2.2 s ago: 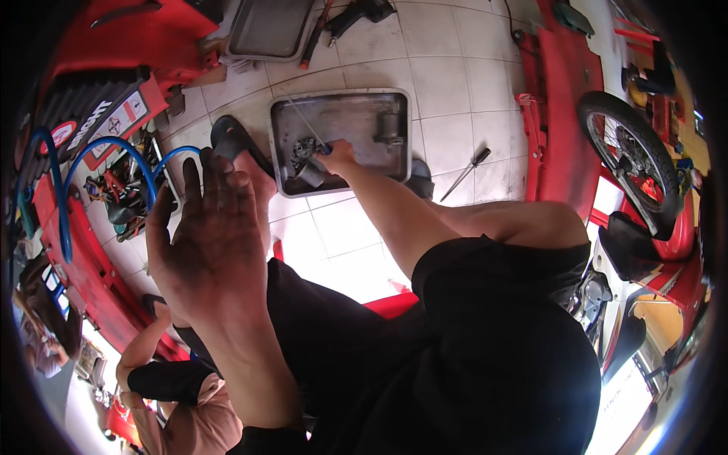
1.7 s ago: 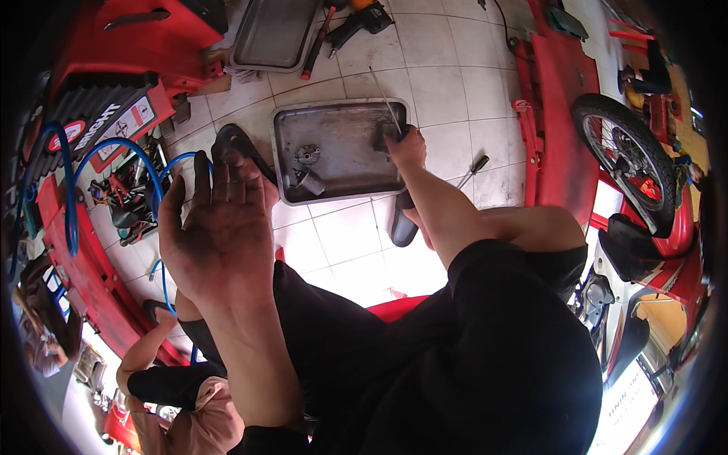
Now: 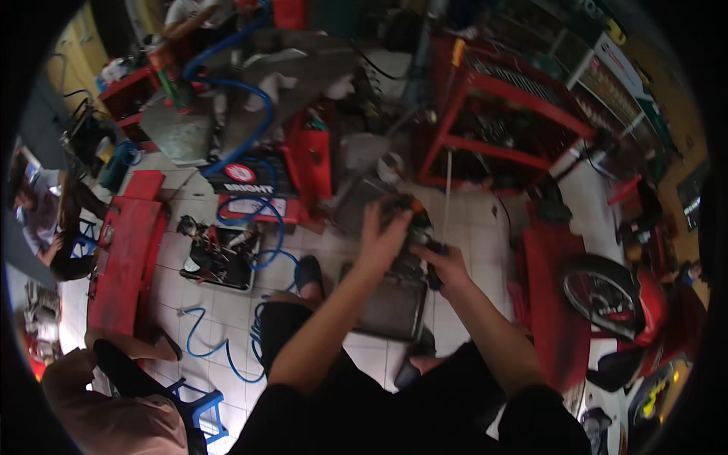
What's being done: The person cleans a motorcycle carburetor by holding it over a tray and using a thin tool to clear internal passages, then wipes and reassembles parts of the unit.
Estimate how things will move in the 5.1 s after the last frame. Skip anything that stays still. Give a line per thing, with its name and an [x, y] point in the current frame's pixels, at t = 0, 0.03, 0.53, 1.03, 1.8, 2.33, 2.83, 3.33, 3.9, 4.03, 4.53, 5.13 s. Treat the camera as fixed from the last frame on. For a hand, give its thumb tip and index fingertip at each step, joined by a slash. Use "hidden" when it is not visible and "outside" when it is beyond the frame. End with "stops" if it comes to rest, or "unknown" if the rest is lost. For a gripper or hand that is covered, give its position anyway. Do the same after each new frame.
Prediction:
long blue-handled screwdriver: [445, 222] [443, 229] [424, 202] [394, 198] [408, 189] [406, 190] [405, 192] [395, 196] [405, 195] stops
olive-grey cylindrical motor body: [396, 216] [418, 240] [403, 186] [356, 184] [357, 182] [359, 182] [358, 183] [353, 189] [359, 189] [360, 188] [355, 186] [351, 189]
metal motor end cap: [411, 241] [421, 262] [404, 192] [366, 194] [373, 183] [373, 185] [371, 185] [370, 192] [376, 194] [378, 193] [373, 190] [370, 192]
left hand: [400, 207]/[395, 195] [404, 224]/[401, 215] [405, 256]/[404, 232] [344, 194]/[363, 197] [350, 200]/[366, 194] [351, 199]/[369, 190] [349, 200]/[369, 191] [333, 197]/[361, 194] [344, 198]/[365, 194] [347, 197]/[366, 192] [357, 201]/[366, 188] [345, 202]/[363, 188]
right hand: [410, 234]/[417, 216] [413, 259]/[418, 245] [393, 232]/[401, 231] [386, 238]/[398, 225] [377, 230]/[388, 222] [373, 226]/[381, 222] [373, 231]/[382, 228] [371, 237]/[383, 219] [371, 225]/[381, 220] [372, 225]/[380, 220] [372, 233]/[376, 226] [368, 238]/[375, 228]

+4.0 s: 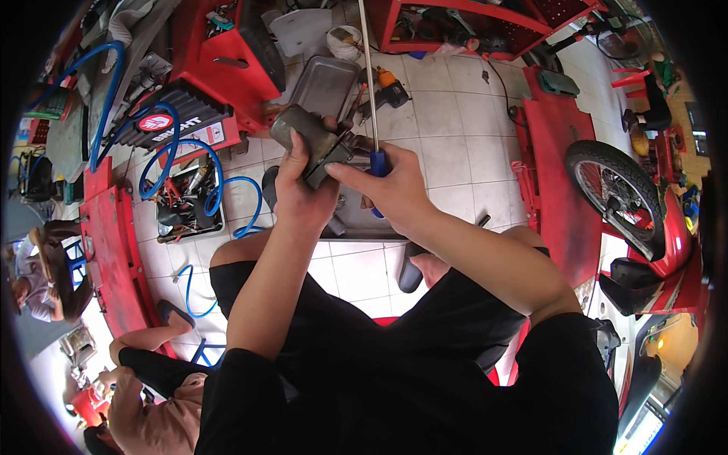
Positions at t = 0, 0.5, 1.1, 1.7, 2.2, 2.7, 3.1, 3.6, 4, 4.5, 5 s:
long blue-handled screwdriver: [373, 114] [383, 111] [381, 113] [365, 118] [349, 117] [369, 106] [370, 109] [368, 115] [364, 118] [373, 116] [362, 110]
olive-grey cylindrical motor body: [299, 132] [292, 137] [287, 139] [285, 134] [278, 138] [302, 130] [301, 127] [300, 127] [298, 127] [262, 126] [252, 127]
metal motor end cap: [331, 157] [335, 166] [330, 167] [315, 158] [303, 154] [334, 150] [334, 148] [334, 148] [331, 149] [344, 155] [338, 171]
left hand: [286, 134]/[315, 115] [299, 153]/[313, 117] [281, 160]/[308, 117] [263, 137]/[299, 118] [262, 136]/[288, 121] [298, 130]/[317, 113] [301, 128]/[322, 115] [294, 125]/[319, 113] [291, 125]/[315, 113] [242, 117]/[267, 98] [225, 123]/[249, 103]
right hand: [332, 170]/[343, 152] [334, 184]/[339, 164] [330, 191]/[338, 167] [329, 182]/[348, 151] [326, 174]/[343, 152] [332, 164]/[343, 155] [334, 163]/[349, 149] [330, 164]/[345, 155] [327, 162]/[344, 155] [336, 167]/[350, 163] [359, 193]/[334, 150]

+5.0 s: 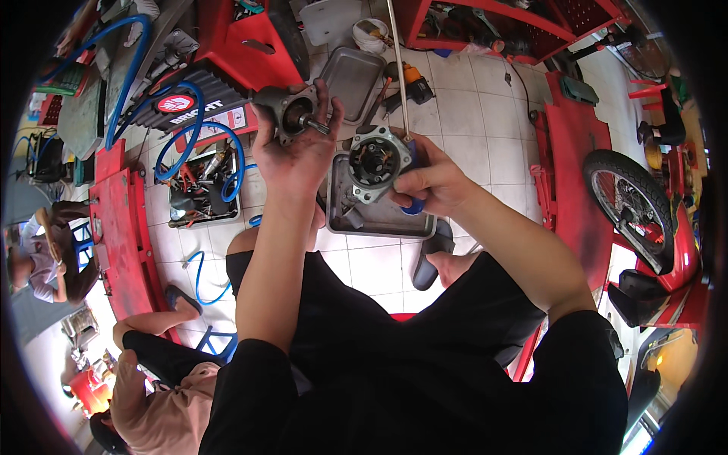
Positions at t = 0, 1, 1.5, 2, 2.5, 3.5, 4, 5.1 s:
long blue-handled screwdriver: [404, 102] [408, 96] [405, 96] [405, 95] [420, 92] [411, 98] [421, 92] [409, 82]
olive-grey cylindrical motor body: [282, 111] [298, 111] [289, 110] [293, 110] [312, 108] [313, 108] [328, 114] [338, 117]
metal motor end cap: [375, 163] [367, 150] [367, 157] [364, 148] [373, 138] [376, 145] [388, 135] [377, 136]
left hand: [254, 106]/[281, 87] [269, 109]/[308, 87] [254, 112]/[290, 87] [270, 111]/[305, 86] [301, 113]/[329, 85] [311, 120]/[328, 82] [353, 128]/[344, 94] [349, 119]/[359, 101]
right hand: [398, 186]/[371, 141] [373, 183]/[372, 125] [380, 193]/[367, 128] [367, 177]/[371, 133] [367, 162]/[387, 127] [392, 171]/[379, 125] [382, 165]/[383, 120] [372, 151]/[388, 122]

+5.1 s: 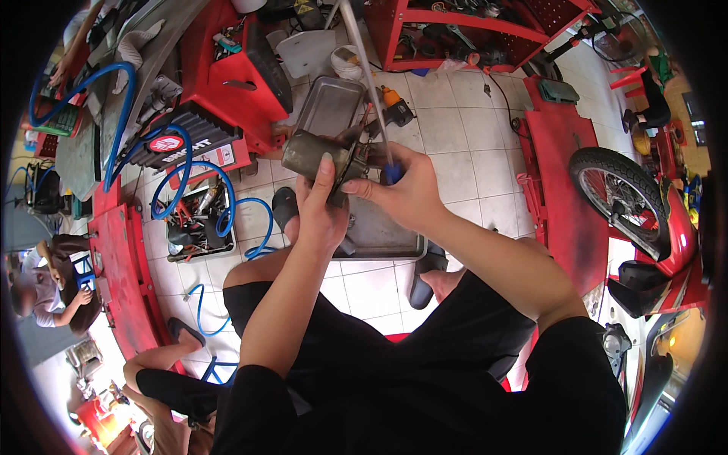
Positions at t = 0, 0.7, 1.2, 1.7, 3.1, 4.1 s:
long blue-handled screwdriver: [378, 114] [361, 123] [381, 117] [375, 94] [364, 103] [350, 157]
olive-grey cylindrical motor body: [313, 156] [316, 158] [314, 153] [285, 144] [264, 146] [240, 149]
metal motor end cap: [351, 169] [348, 171] [349, 169] [295, 156] [305, 159] [251, 152]
left hand: [322, 157]/[332, 138] [308, 158]/[337, 144] [315, 154]/[338, 141] [260, 142]/[288, 125] [302, 165]/[274, 127] [217, 151]/[240, 129]
right hand: [347, 185]/[362, 155] [343, 193]/[377, 163] [344, 186]/[362, 160] [358, 159]/[366, 143] [344, 179]/[350, 154] [429, 180]/[407, 159]

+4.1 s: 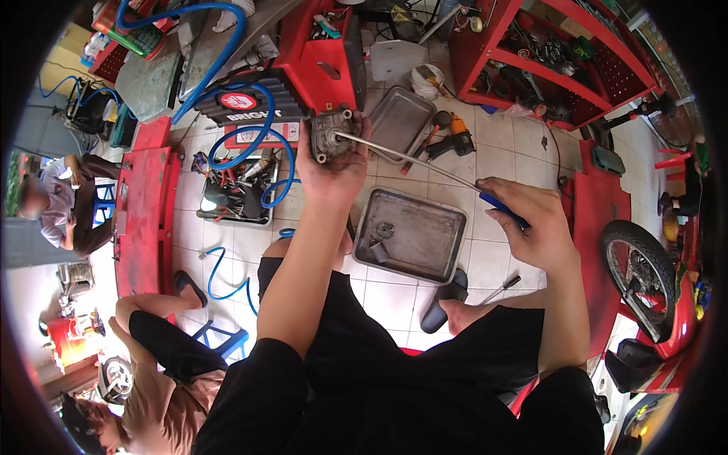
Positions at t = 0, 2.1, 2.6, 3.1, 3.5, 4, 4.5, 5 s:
long blue-handled screwdriver: [438, 171] [434, 206] [439, 202] [452, 170] [452, 184] [456, 175] [461, 180] [463, 186]
metal motor end cap: [334, 136] [349, 149] [355, 147] [340, 143] [345, 146] [344, 140] [360, 144] [366, 145]
left hand: [302, 124]/[330, 111] [319, 131]/[333, 127] [327, 128]/[344, 124] [309, 129]/[326, 117] [312, 129]/[332, 116] [324, 120]/[338, 116] [338, 128]/[342, 129] [347, 127]/[353, 125]
right hand: [499, 212]/[488, 188] [495, 236]/[485, 221] [496, 229]/[496, 207] [505, 213]/[508, 195] [504, 226]/[508, 210] [510, 217]/[511, 206] [510, 227]/[511, 211] [506, 226]/[510, 206]

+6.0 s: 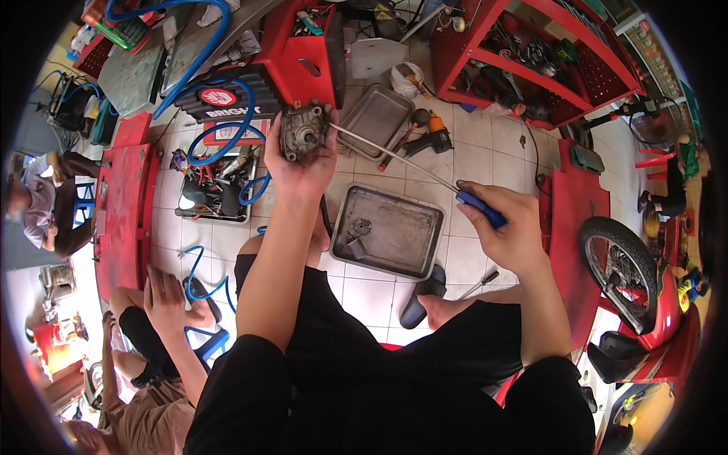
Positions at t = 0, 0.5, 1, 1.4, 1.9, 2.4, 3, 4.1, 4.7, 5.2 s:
long blue-handled screwdriver: [423, 171] [424, 173] [427, 178] [428, 165] [433, 159] [444, 147] [397, 174] [437, 154] [466, 120] [467, 140]
olive-grey cylindrical motor body: [298, 125] [300, 128] [289, 118] [285, 117] [283, 116] [309, 117] [271, 119] [356, 123] [357, 121] [370, 139]
metal motor end cap: [306, 133] [315, 134] [323, 125] [320, 127] [320, 135] [345, 137] [307, 125] [379, 111] [379, 100] [383, 130]
left hand: [277, 120]/[302, 104] [284, 116]/[307, 105] [325, 142]/[320, 126] [330, 138]/[328, 125] [312, 142]/[324, 132] [334, 122]/[327, 109] [291, 105]/[287, 109] [331, 103]/[352, 104] [334, 104]/[347, 99] [348, 119]/[370, 119]
right hand: [468, 207]/[466, 185] [468, 212]/[460, 189] [466, 212]/[462, 197] [473, 195]/[468, 179] [471, 189]/[468, 173] [480, 184]/[477, 167] [448, 213]/[440, 188] [471, 197]/[466, 179] [488, 186]/[483, 153] [475, 204]/[470, 175]

